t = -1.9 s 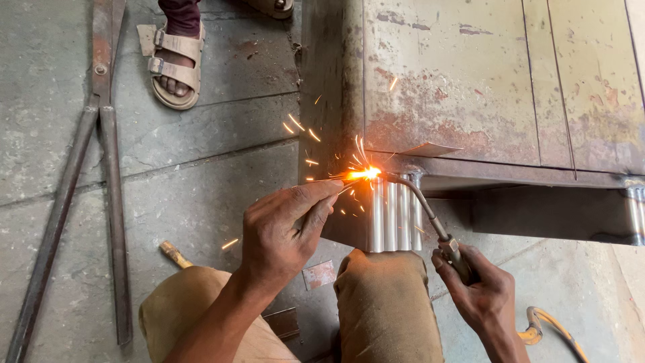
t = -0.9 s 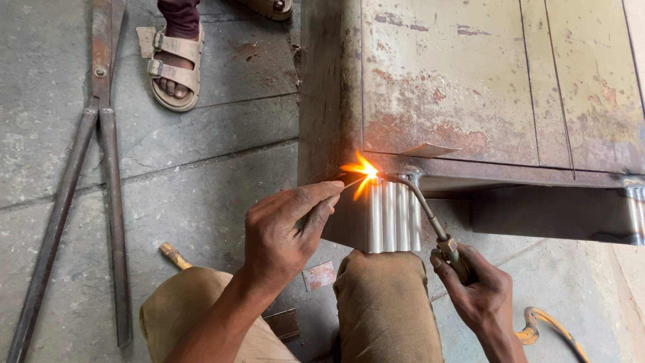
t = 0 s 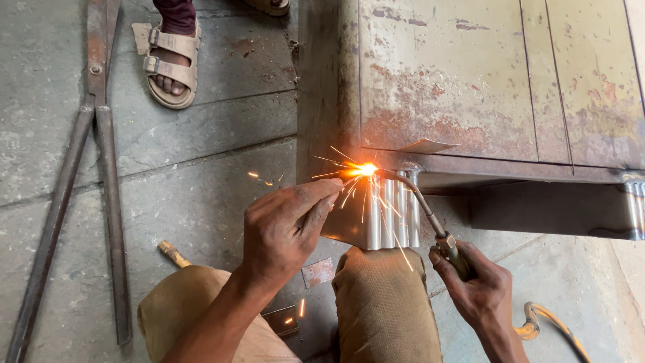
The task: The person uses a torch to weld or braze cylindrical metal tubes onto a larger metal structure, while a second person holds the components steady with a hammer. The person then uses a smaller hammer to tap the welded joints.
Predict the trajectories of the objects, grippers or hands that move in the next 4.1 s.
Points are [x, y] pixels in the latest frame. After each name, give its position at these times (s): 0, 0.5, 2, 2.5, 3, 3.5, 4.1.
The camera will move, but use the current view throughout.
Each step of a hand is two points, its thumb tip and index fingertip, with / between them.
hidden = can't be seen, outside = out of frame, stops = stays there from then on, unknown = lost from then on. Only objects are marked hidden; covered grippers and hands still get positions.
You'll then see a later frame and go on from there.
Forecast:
gas welding torch: [443, 239] [440, 239] [425, 227] stops
left hand: [332, 197]/[332, 182] [320, 189]/[321, 177] [335, 191]/[335, 181] [335, 190]/[335, 179] [333, 191]/[336, 179] stops
right hand: [435, 260]/[444, 241] [433, 259]/[443, 242] [419, 251]/[424, 238] [418, 247]/[423, 233] stops

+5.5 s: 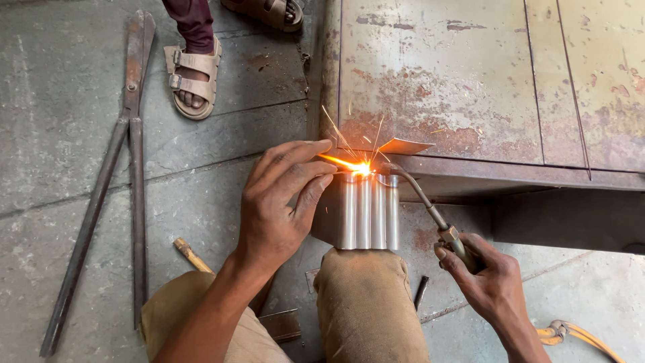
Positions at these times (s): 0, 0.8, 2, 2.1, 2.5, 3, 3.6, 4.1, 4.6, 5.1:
gas welding torch: [446, 231] [446, 230] [442, 229] [443, 229] [443, 229] [443, 228] [442, 229] [471, 238] [452, 221] [454, 220]
thin filler rod: [342, 173] [341, 174] [340, 173] [340, 172] [339, 172] [339, 172] [338, 170] [355, 179] [367, 165] [376, 161]
left hand: [328, 175]/[328, 165] [328, 175]/[328, 165] [326, 177]/[328, 166] [325, 178]/[328, 166] [324, 178]/[325, 165] [327, 178]/[327, 167] [323, 175]/[323, 165] [331, 182]/[332, 172] [360, 169]/[357, 158] [361, 165]/[358, 155]
right hand: [441, 255]/[446, 236] [440, 255]/[445, 238] [436, 253]/[442, 237] [437, 254]/[444, 237] [437, 254]/[443, 236] [436, 252]/[442, 235] [437, 255]/[443, 238] [458, 255]/[463, 247] [443, 242]/[448, 240] [445, 240]/[448, 235]

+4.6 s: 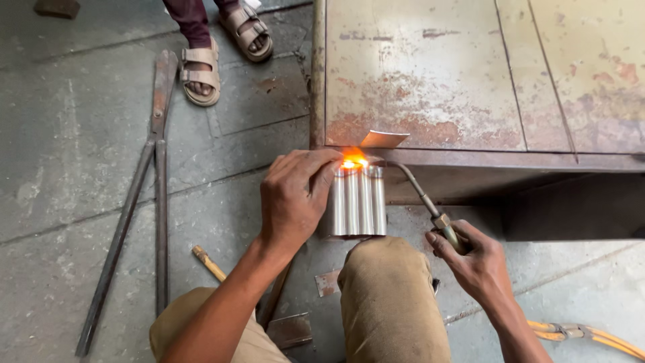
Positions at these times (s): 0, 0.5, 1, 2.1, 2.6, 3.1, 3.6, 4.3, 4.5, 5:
left hand: [336, 164]/[333, 156] [337, 161]/[334, 152] [338, 164]/[335, 155] [336, 163]/[335, 154] [335, 163]/[333, 154] [334, 163]/[333, 155] [334, 163]/[332, 154] [331, 160]/[329, 154] [328, 160]/[326, 153] [318, 159]/[317, 151]

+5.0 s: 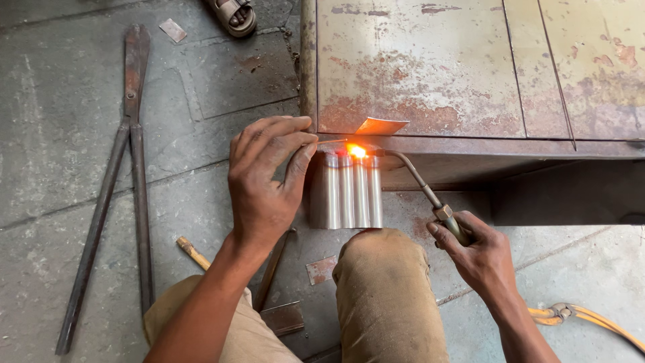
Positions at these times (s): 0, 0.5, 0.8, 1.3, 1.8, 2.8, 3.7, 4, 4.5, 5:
gas welding torch: [440, 210] [521, 184] [544, 223] [522, 325] outside [608, 299] [583, 336] outside [580, 339] hidden
thin filler rod: [332, 142] [237, 150] [262, 199] [287, 246] [301, 273] [301, 273] hidden hidden hidden hidden
small rusty metal plate: [321, 270] [321, 270] [321, 270] [321, 270] [281, 362] outside [360, 319] [341, 304] [341, 291] [329, 294]
left hand: [312, 147]/[310, 139] [215, 153]/[215, 149] [216, 233]/[217, 230] [275, 290]/[268, 283] [312, 302]/[307, 295] outside [386, 259]/[314, 262] [382, 255]/[325, 256] [378, 256]/[335, 252] [334, 291]/[299, 278]
right hand: [433, 229]/[439, 221] [527, 223]/[540, 210] [505, 271]/[508, 271] [502, 331]/[496, 332] [568, 361]/[561, 359] [569, 298]/[564, 300] [565, 338]/[575, 360] [539, 330]/[545, 348] [557, 341]/[565, 362] [536, 341]/[546, 345]

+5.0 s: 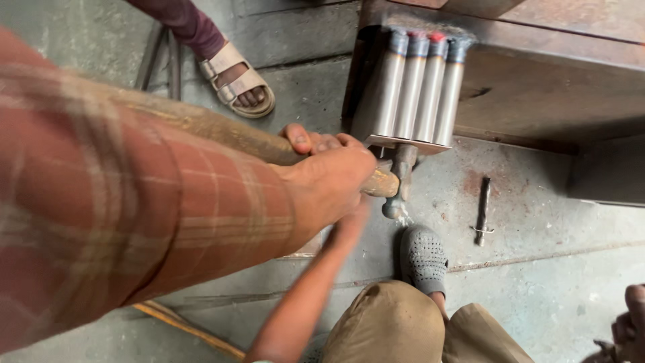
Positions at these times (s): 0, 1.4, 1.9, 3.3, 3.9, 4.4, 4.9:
left hand: [380, 185]/[344, 162] [402, 206]/[417, 184] [391, 217]/[400, 173] [415, 198]/[418, 177] [409, 198]/[406, 184] [412, 192]/[412, 180] [417, 186]/[415, 178]
right hand: [603, 282]/[609, 289] [489, 270]/[501, 255] [488, 271]/[499, 256] stops

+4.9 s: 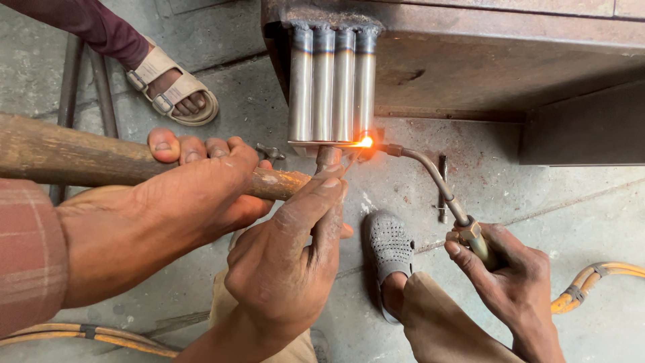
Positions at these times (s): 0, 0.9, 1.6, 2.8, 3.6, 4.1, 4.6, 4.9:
thin filler rod: [352, 163] [348, 164] [346, 164] [346, 164] [347, 157] [350, 155] [348, 156] [371, 166]
left hand: [342, 185]/[331, 179] [339, 181]/[328, 175] [336, 185]/[325, 179] [337, 185]/[326, 179] [339, 180]/[327, 172] [347, 177]/[335, 169] [341, 177]/[329, 169] [352, 202]/[343, 189]

